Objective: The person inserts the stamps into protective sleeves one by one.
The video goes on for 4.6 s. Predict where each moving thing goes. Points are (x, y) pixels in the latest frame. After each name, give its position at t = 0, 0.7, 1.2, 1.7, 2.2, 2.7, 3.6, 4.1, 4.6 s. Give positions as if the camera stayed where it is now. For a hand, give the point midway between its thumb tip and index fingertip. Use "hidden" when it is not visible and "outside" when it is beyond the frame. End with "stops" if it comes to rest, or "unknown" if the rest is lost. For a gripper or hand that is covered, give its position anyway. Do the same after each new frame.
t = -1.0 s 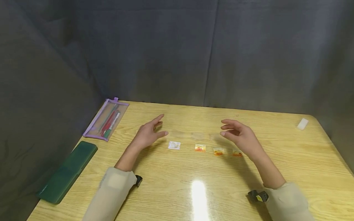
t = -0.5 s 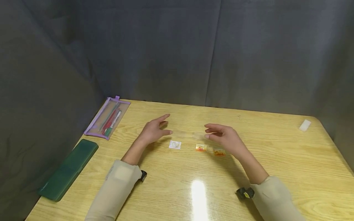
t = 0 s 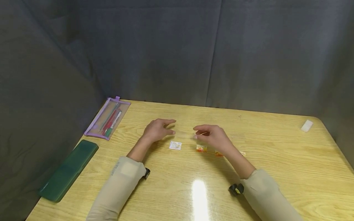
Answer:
white postage stamp: (175, 145) (175, 145) (175, 145) (175, 146) (176, 146) (177, 146) (188, 135) (201, 126) (212, 119)
clear plastic stamp sleeve: (178, 134) (178, 134) (178, 134) (178, 135) (178, 136) (177, 135) (178, 131) (183, 123) (190, 118)
left hand: (177, 125) (179, 128) (178, 130) (178, 131) (176, 132) (174, 132) (176, 129) (183, 124) (187, 121)
right hand: (194, 132) (185, 136) (183, 139) (180, 143) (180, 145) (181, 145) (192, 135) (204, 127) (214, 120)

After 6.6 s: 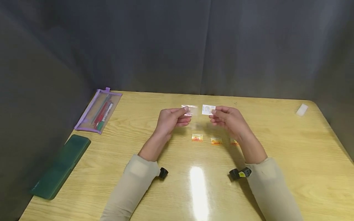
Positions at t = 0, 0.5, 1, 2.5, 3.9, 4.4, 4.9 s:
left hand: (189, 110) (191, 112) (191, 110) (191, 112) (196, 115) (196, 113) (195, 112)

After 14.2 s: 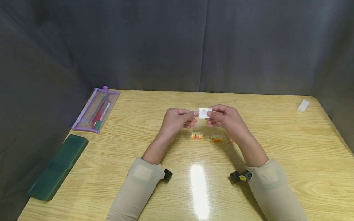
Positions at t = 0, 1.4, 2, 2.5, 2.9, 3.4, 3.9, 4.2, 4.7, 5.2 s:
white postage stamp: (205, 113) (209, 108) (208, 108) (208, 108) (204, 113) (210, 107) (210, 107) (210, 107) (207, 111) (206, 112)

